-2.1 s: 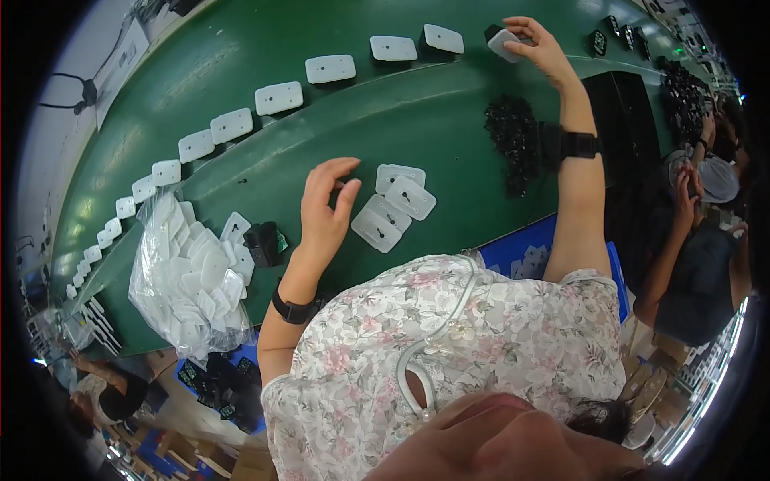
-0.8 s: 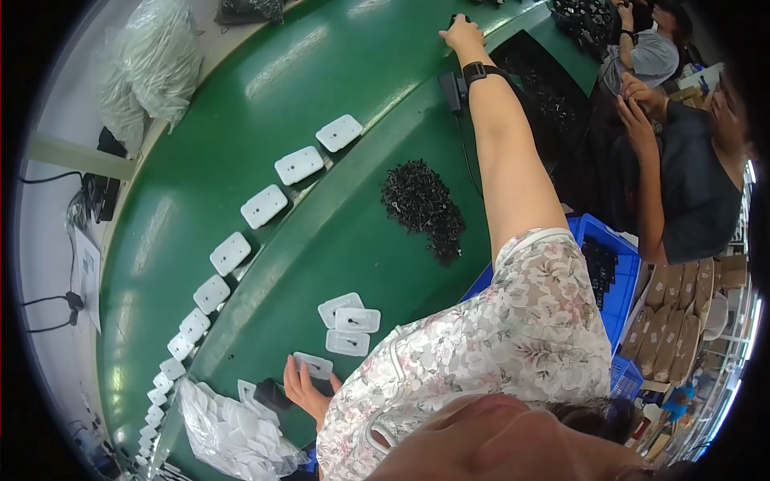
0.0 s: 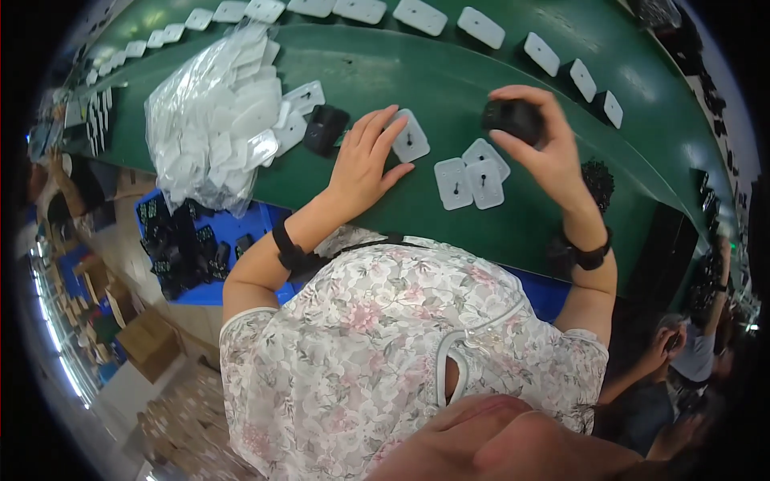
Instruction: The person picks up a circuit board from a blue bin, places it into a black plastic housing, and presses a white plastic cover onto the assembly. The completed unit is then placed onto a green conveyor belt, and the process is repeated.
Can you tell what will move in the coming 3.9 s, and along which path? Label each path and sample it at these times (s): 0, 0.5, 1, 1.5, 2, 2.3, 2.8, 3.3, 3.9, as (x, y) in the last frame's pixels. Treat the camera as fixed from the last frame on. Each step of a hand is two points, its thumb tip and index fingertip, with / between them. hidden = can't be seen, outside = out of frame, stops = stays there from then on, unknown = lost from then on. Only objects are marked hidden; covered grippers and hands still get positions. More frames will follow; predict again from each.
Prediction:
black plastic housing: (513, 119) (484, 106) (437, 119) (428, 124) (437, 122) (445, 90) (643, 100) (622, 118) (621, 110)
white plastic cover: (408, 136) (428, 126) (407, 122) (423, 116) (440, 110) (450, 106) (643, 111) (629, 121) (629, 110)
black plastic housing: (325, 130) (325, 130) (325, 130) (325, 130) (325, 130) (325, 130) (325, 130) (325, 130) (378, 126)
left hand: (402, 163)/(404, 117) (409, 140)/(427, 97) (391, 128)/(405, 89) (388, 133)/(413, 100) (406, 136)/(418, 103) (434, 122)/(430, 104) (414, 146)/(427, 122) (324, 140)/(311, 112) (369, 147)/(362, 104)
right hand: (503, 136)/(508, 92) (489, 120)/(494, 92) (450, 134)/(445, 102) (441, 138)/(435, 108) (444, 133)/(444, 102) (458, 113)/(465, 79) (642, 112)/(652, 96) (631, 114)/(624, 103) (596, 146)/(597, 135)

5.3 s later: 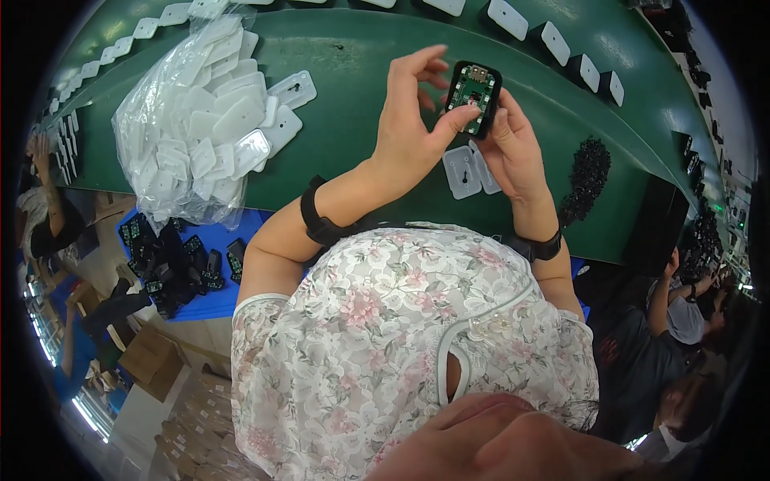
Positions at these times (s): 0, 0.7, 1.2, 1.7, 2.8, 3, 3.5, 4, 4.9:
black plastic housing: (472, 100) (460, 101) (459, 101) (456, 102) (450, 105) (451, 105) (433, 92) (452, 103) (514, 82)
green circuit board: (472, 99) (459, 98) (460, 99) (457, 101) (452, 104) (452, 105) (437, 92) (456, 102) (505, 81)
white plastic cover: (462, 172) (462, 172) (462, 172) (462, 172) (462, 172) (462, 172) (462, 172) (462, 172) (413, 109)
left hand: (471, 105)/(450, 54) (462, 112)/(455, 79) (451, 107)/(446, 83) (449, 108)/(443, 82) (446, 106)/(440, 85) (448, 107)/(440, 86) (436, 86)/(435, 70) (448, 88)/(446, 71) (402, 123)/(406, 96)
right hand: (502, 107)/(473, 78) (481, 105)/(476, 79) (474, 99)/(467, 81) (467, 112)/(463, 78) (455, 116)/(454, 86) (456, 114)/(455, 85) (451, 98)/(446, 72) (482, 112)/(466, 77) (532, 97)/(529, 68)

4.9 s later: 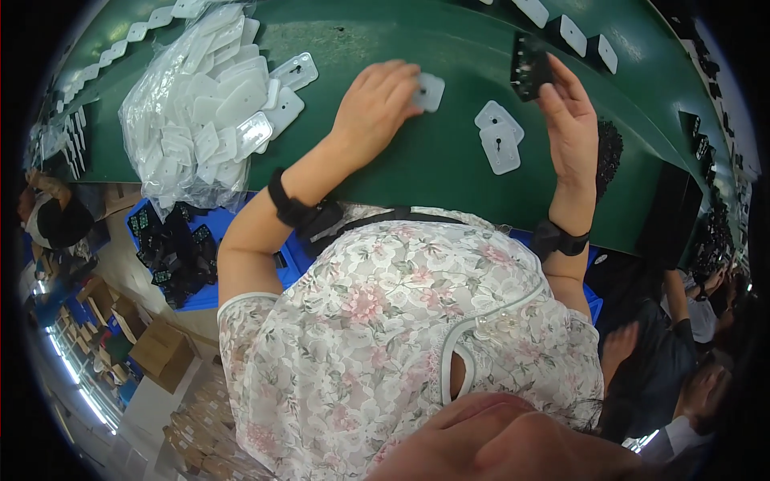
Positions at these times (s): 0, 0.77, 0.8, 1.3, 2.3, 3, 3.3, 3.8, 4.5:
black plastic housing: (531, 66) (407, 74) (412, 75) (454, 72) (615, 80) (625, 76) (630, 73) (639, 69) (639, 69)
white plastic cover: (425, 93) hidden hidden hidden (618, 83) (617, 78) (625, 59) stops
left hand: (413, 109)/(418, 81) (376, 94)/(413, 67) (377, 95)/(413, 67) (410, 83)/(427, 54) (452, 105)/(468, 88) (448, 110)/(460, 89) (234, 129)/(222, 115) (239, 183)/(224, 197) (234, 146)/(208, 157)
right hand: (550, 84)/(546, 54) (444, 98)/(426, 66) (444, 99)/(426, 67) (450, 76)/(451, 43) (621, 81)/(617, 71) (632, 69)/(629, 59) (583, 61)/(576, 47) (548, 54)/(537, 44) (548, 74)/(537, 66)

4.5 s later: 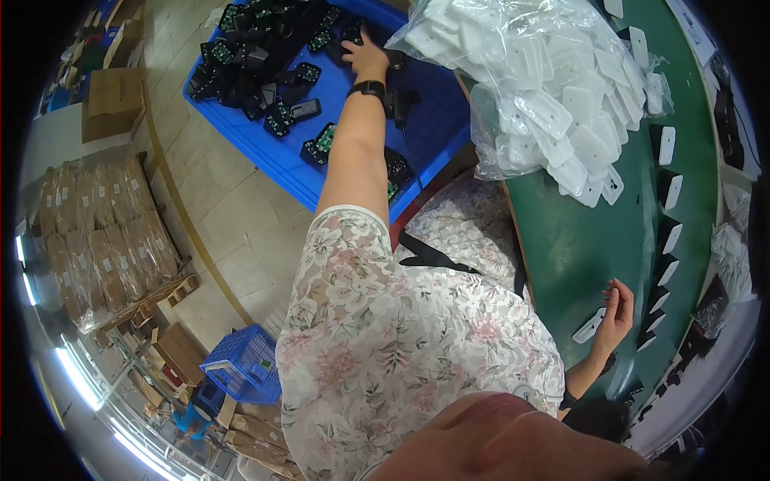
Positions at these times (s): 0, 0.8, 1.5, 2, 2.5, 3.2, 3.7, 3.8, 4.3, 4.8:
white plastic cover: (586, 331) (586, 331) (586, 331) (586, 331) (596, 327) (618, 330) (626, 310) stops
black housing with circuit board: hidden hidden hidden hidden (323, 45) (607, 241) (625, 225) (625, 225) (627, 227) (629, 243)
black housing with circuit board: hidden hidden hidden hidden hidden (630, 276) (622, 256) (623, 262) stops
left hand: (388, 50)/(361, 28) (434, 82)/(414, 61) (550, 190)/(565, 175) (445, 82)/(451, 66) (337, 34)/(325, 18) (592, 250)/(624, 236) (573, 233)/(600, 221) (580, 235)/(607, 222) (582, 240)/(604, 232) (589, 248)/(612, 242)
right hand: (615, 290)/(615, 279) (601, 291)/(601, 282) (597, 312)/(599, 303) (598, 317)/(600, 309) (575, 300)/(601, 297) (595, 315)/(618, 311) (608, 302)/(631, 297) (606, 300)/(629, 293) (610, 249)/(625, 234) (633, 259)/(643, 254)

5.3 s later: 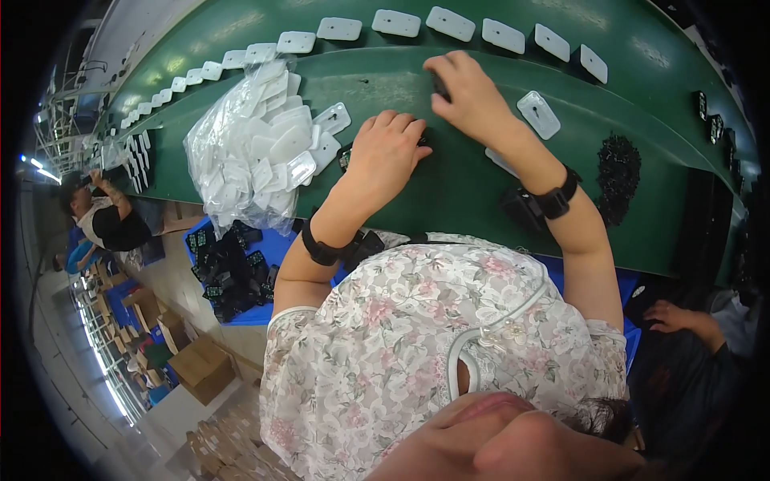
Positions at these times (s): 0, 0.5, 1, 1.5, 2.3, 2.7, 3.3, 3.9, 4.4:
white plastic cover: (539, 114) (526, 110) (520, 105) (515, 89) (497, 91) hidden hidden hidden (533, 77)
black housing with circuit board: (442, 85) (554, 109) (554, 119) (581, 120) (538, 98) (495, 89) (506, 93) (519, 81) (521, 74)
left hand: (424, 149)/(420, 129) (485, 118)/(511, 103) (504, 116)/(519, 90) (500, 104)/(526, 109) (489, 97)/(501, 68) (455, 82)/(484, 62) (468, 101)/(498, 77) (483, 88)/(494, 61) (525, 90)/(516, 92)
right hand: (435, 95)/(429, 65) (563, 110)/(564, 94) (551, 125)/(565, 100) (573, 119)/(584, 101) (548, 116)/(551, 86) (510, 101)/(503, 71) (521, 107)/(509, 77) (523, 74)/(522, 52) (534, 75)/(540, 52)

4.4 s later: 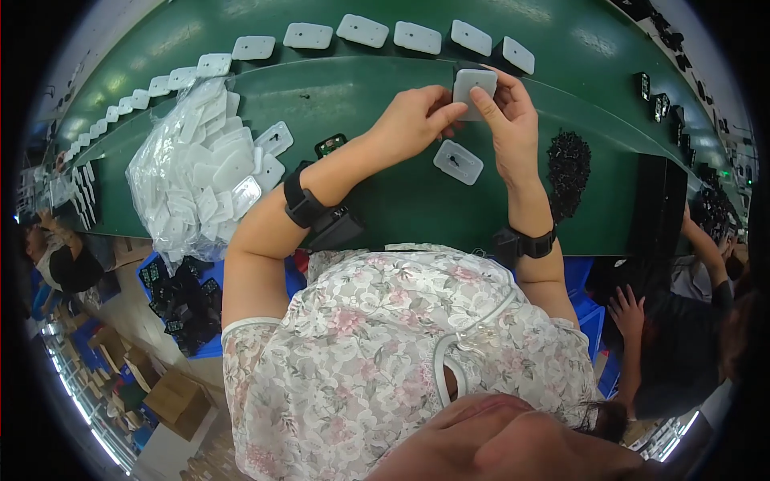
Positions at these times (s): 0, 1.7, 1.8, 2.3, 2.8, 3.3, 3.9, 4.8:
white plastic cover: (474, 94) (537, 59) stops
white plastic cover: (458, 161) (458, 161) (458, 161) (459, 166) (431, 168) (437, 170) hidden hidden
black housing with circuit board: (462, 89) (529, 60) stops
black housing with circuit board: (331, 147) (411, 149) (418, 126) (518, 122) (499, 132) (498, 135) (456, 156) (471, 146)
left hand: (465, 107)/(456, 107) (388, 130)/(388, 118) (398, 112)/(398, 109) (453, 175)/(477, 148) (424, 155)/(461, 136) (417, 165)/(443, 148) (411, 156)/(444, 134) (445, 155)/(447, 131)
right hand: (475, 92)/(482, 66) (437, 155)/(420, 120) (457, 159)/(441, 113) (503, 138)/(524, 115) (498, 139)/(507, 121) (497, 147)/(509, 125) (472, 168)/(468, 142) (473, 149)/(473, 120)

